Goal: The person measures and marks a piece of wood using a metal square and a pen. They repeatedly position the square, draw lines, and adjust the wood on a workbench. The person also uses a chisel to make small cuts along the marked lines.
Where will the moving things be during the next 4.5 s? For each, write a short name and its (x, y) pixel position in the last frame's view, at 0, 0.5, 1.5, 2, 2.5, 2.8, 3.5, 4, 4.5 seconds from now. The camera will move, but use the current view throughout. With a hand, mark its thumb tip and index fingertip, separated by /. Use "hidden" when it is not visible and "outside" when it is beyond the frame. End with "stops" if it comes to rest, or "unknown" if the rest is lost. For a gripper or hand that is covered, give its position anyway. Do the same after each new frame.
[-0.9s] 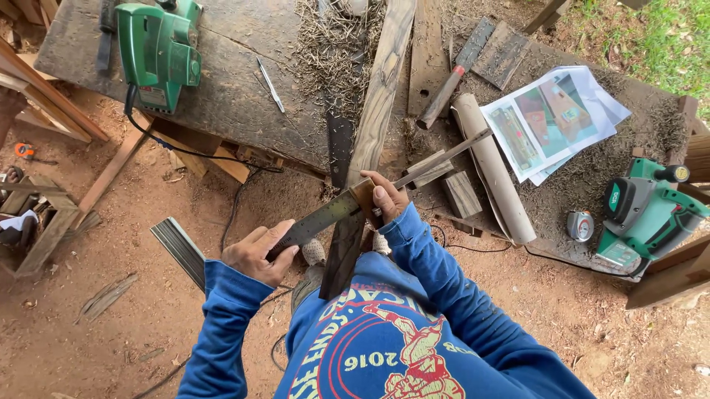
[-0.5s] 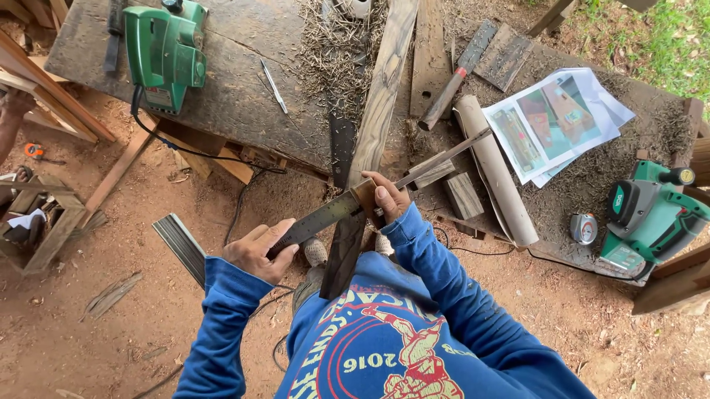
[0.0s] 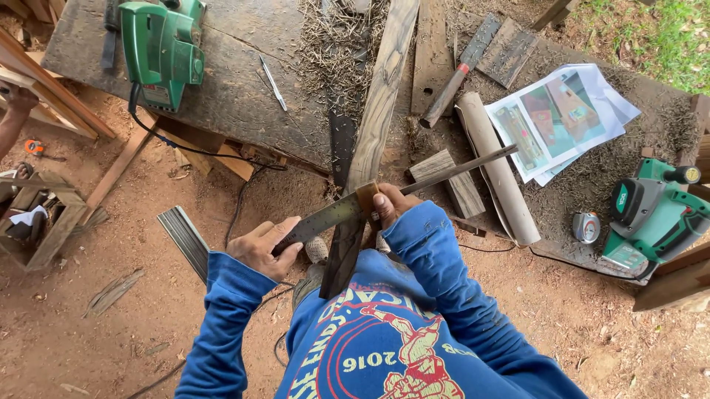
metal try square with dark blade: (293, 235) (298, 236) (312, 236) (305, 222) (304, 188) (290, 160) (256, 136) (275, 150) (272, 150)
wooden marking gauge with long rod: (406, 190) (437, 195) (412, 196) (405, 192) (411, 169) (408, 165) (355, 194) (379, 188) (377, 185)
left hand: (298, 245)/(295, 216) (304, 244)/(296, 218) (317, 243)/(309, 218) (310, 232)/(307, 206) (301, 204)/(302, 178) (287, 168)/(294, 141) (245, 146)/(257, 118) (262, 159)/(279, 135) (262, 161)/(283, 137)
right hand: (375, 197)/(375, 189) (409, 195)/(406, 195) (389, 191)/(408, 193) (382, 204)/(387, 192) (377, 183)/(389, 166) (365, 175)/(387, 153) (337, 190)/(360, 179) (330, 196)/(361, 179) (331, 199)/(359, 178)

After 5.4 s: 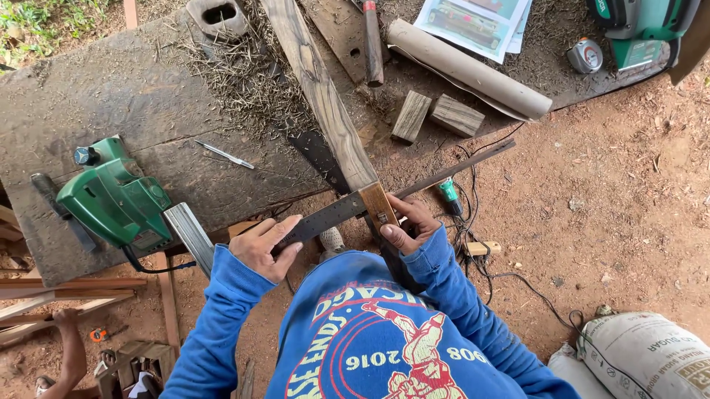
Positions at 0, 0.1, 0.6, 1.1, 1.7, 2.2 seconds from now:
metal try square with dark blade: (297, 232) (298, 230) (299, 231) (274, 227) (298, 240) (306, 238)
wooden marking gauge with long rod: (410, 190) (410, 190) (412, 190) (413, 167) (406, 181) (400, 174)
left hand: (298, 247)/(297, 216) (298, 247)/(297, 216) (300, 247)/(298, 215) (278, 244)/(265, 217) (295, 249)/(286, 221) (304, 255)/(295, 226)
right hand: (383, 230)/(388, 197) (382, 230)/(388, 197) (375, 232)/(386, 194) (382, 217)/(400, 194) (376, 212)/(386, 195) (373, 213)/(384, 195)

